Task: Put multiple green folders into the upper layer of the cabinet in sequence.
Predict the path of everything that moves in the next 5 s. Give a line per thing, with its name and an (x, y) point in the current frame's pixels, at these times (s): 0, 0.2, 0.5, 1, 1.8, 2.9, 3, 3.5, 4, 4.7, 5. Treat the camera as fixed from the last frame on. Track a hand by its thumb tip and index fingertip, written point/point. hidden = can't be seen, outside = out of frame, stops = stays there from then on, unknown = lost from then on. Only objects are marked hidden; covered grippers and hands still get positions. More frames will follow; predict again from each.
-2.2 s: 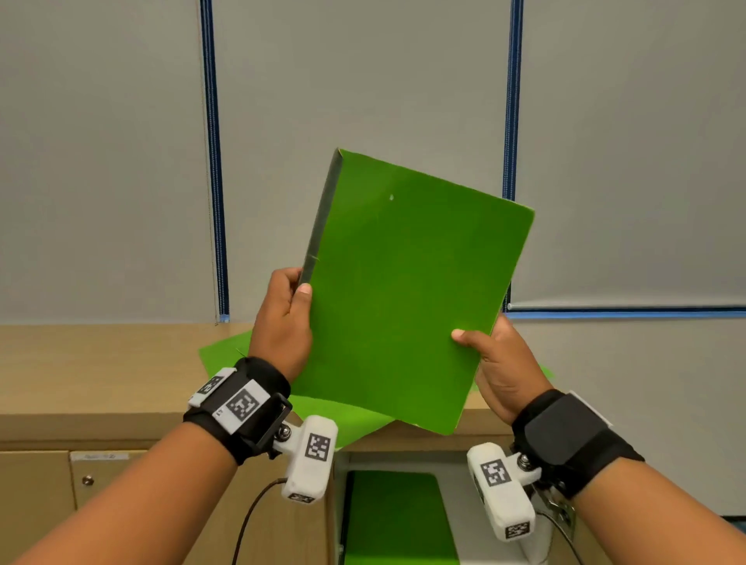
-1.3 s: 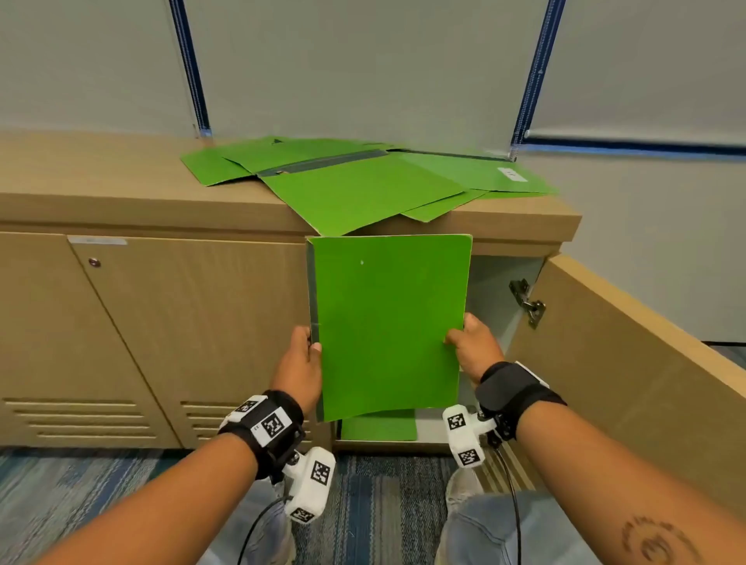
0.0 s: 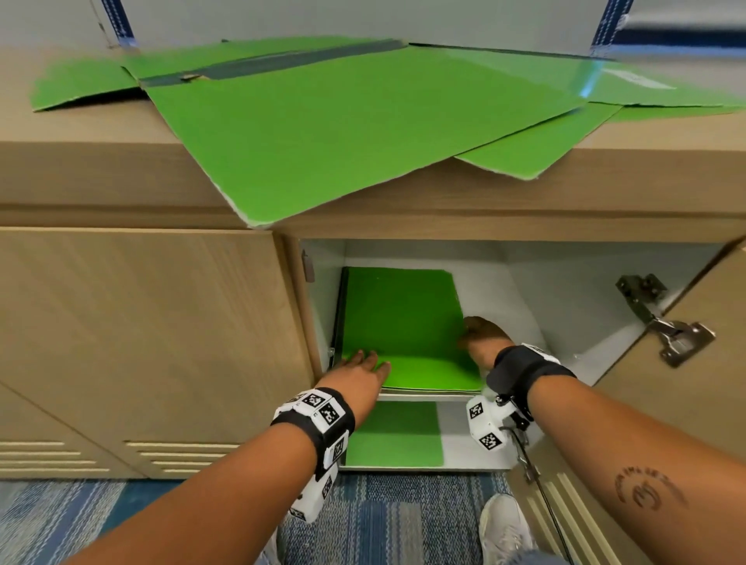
plain green folder: (350, 122) (350, 122) (350, 122) (350, 122) (332, 76) hidden outside (420, 312) (434, 385) (423, 344) (409, 328)
left hand: (362, 385)/(385, 358) (352, 388)/(377, 360) (362, 387)/(379, 359) (429, 307)/(436, 246) (277, 180)/(334, 84) unknown
right hand: (460, 346)/(455, 336) (442, 350)/(450, 322) (438, 345)/(457, 316) (428, 291)/(426, 264) (417, 52)/(401, 112) outside outside (532, 372)/(507, 327) (513, 412)/(496, 382) (488, 359)/(486, 337) (473, 356)/(471, 333)

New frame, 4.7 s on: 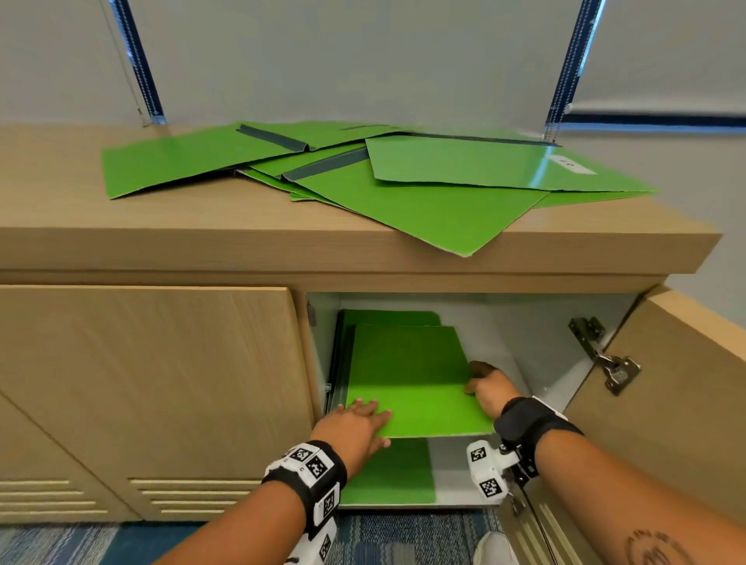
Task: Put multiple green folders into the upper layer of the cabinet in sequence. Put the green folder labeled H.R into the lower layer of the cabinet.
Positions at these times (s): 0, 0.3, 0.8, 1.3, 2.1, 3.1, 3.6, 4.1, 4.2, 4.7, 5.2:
plain green folder: (408, 379) (398, 366) (393, 368) (396, 360) stops
green folder labeled H.R: (490, 163) (490, 163) (490, 163) (490, 163) (491, 173) (459, 163) outside outside outside (365, 402) (382, 522)
left hand: (386, 439)/(390, 405) (383, 420)/(384, 392) (383, 422)/(379, 382) (417, 341)/(416, 301) (455, 218)/(414, 198) (463, 174)/(463, 154) outside outside outside (269, 503)/(280, 487) outside
right hand: (468, 393)/(466, 373) (455, 390)/(454, 369) (426, 397)/(438, 363) (421, 336)/(417, 315) (505, 247)/(487, 258) (548, 125)/(546, 116) outside outside outside (451, 460)/(441, 419) (443, 532)/(431, 507)

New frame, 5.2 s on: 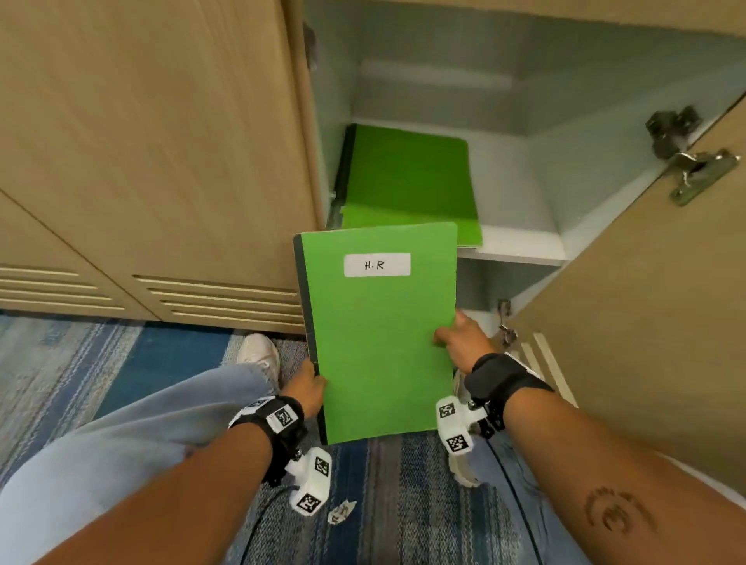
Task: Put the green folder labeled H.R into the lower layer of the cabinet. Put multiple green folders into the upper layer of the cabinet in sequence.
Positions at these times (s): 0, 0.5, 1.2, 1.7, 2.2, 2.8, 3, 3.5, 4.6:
green folder labeled H.R: (380, 330) (396, 354) (388, 314) (382, 302) (380, 297) (393, 293) stops
left hand: (322, 379)/(321, 375) (342, 375)/(344, 371) (335, 331)/(335, 327) (334, 330)/(332, 346) (337, 329)/(338, 345) (368, 251)/(374, 255) (369, 170)/(375, 173) outside unknown
right hand: (439, 340)/(430, 320) (435, 350)/(443, 332) (392, 382)/(384, 330) (383, 346)/(378, 303) (377, 333)/(377, 295) (372, 257)/(373, 240) (376, 167)/(375, 132) outside unknown

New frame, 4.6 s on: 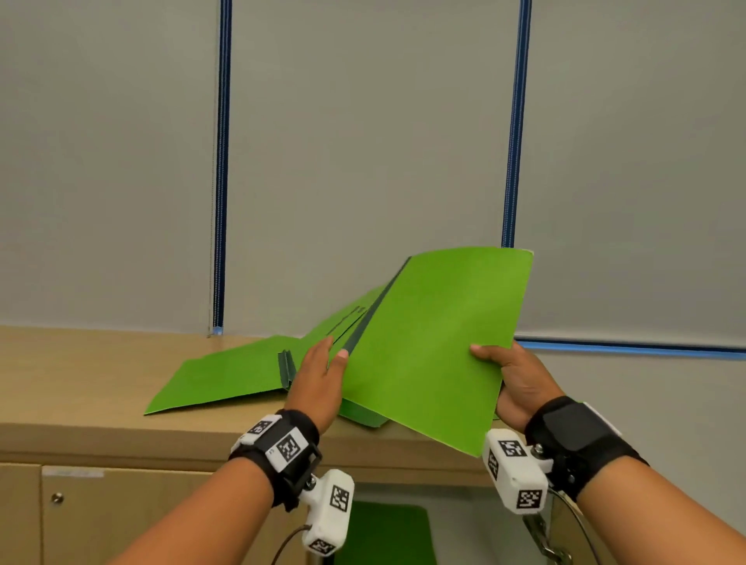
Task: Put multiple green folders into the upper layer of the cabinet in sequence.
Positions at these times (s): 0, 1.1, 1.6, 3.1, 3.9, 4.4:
plain green folder: (437, 344) (408, 389) (391, 521) (380, 554) (375, 543) (380, 515)
left hand: (345, 351)/(335, 334) (318, 418)/(332, 405) (312, 564)/(322, 559) outside outside (380, 519)/(380, 483)
right hand: (470, 352)/(462, 328) (483, 412)/(474, 390) (457, 547)/(445, 519) outside/(429, 562) outside/(415, 544) (380, 494)/(375, 486)

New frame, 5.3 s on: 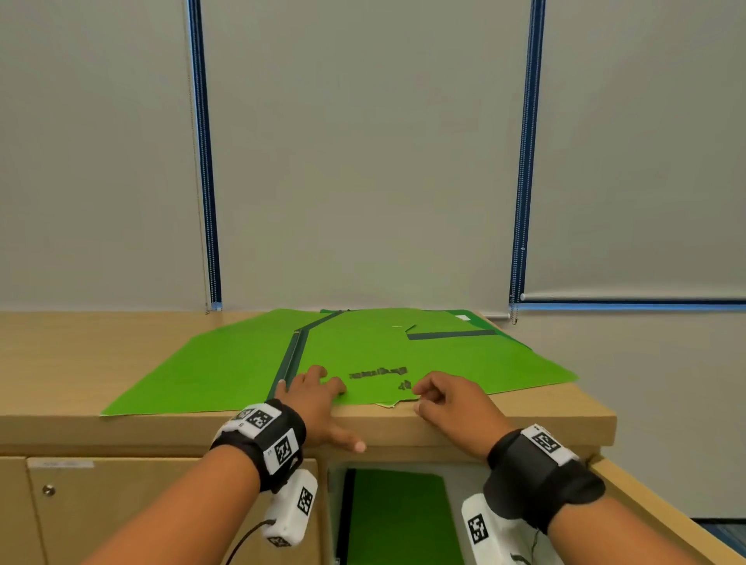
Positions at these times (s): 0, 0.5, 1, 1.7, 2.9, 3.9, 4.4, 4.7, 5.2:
green folder with printed logo: (291, 361) (298, 352) (305, 287) (329, 310) (402, 562) (400, 537) (391, 530) (392, 525) (397, 508)
left hand: (364, 444)/(343, 393) (334, 366)/(339, 354) (249, 300)/(255, 312) (250, 280)/(269, 280) outside outside outside outside (397, 556)/(402, 507)
right hand: (418, 404)/(413, 395) (428, 373)/(416, 344) (423, 341)/(404, 317) (432, 349)/(421, 325) (470, 558)/(455, 540) (468, 549)/(459, 531) outside/(429, 540) outside/(431, 532) (412, 517)/(410, 506)

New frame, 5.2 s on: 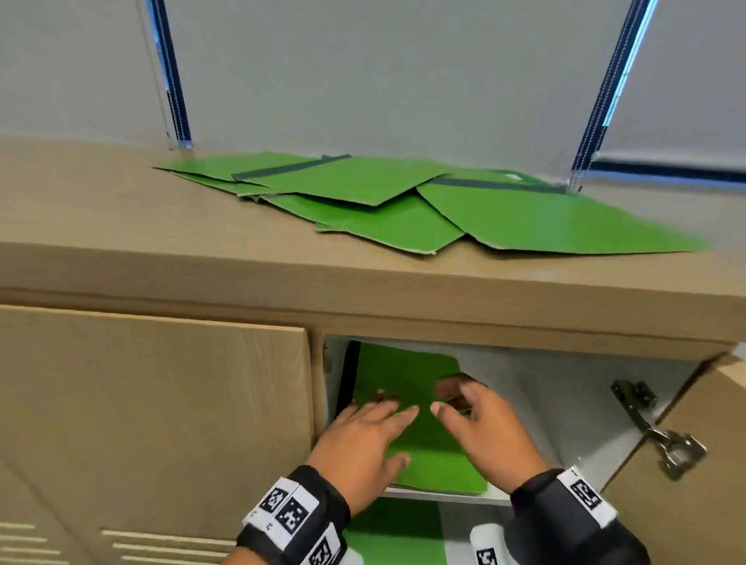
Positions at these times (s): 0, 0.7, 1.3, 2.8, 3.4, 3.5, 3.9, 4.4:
plain green folder: (344, 178) (344, 178) (366, 180) outside (446, 273) (442, 316) (433, 412) (433, 442)
left hand: (410, 448)/(420, 394) (483, 208)/(477, 178) (440, 254)/(372, 231) outside (305, 309)/(317, 273) (307, 361)/(315, 328) (333, 463)/(340, 439) (360, 462)/(356, 427)
right hand: (432, 407)/(431, 394) (481, 208)/(476, 193) (474, 213)/(473, 212) (687, 46)/outside (581, 342)/(566, 295) (554, 388)/(537, 350) (514, 469)/(505, 449) (502, 480)/(499, 451)

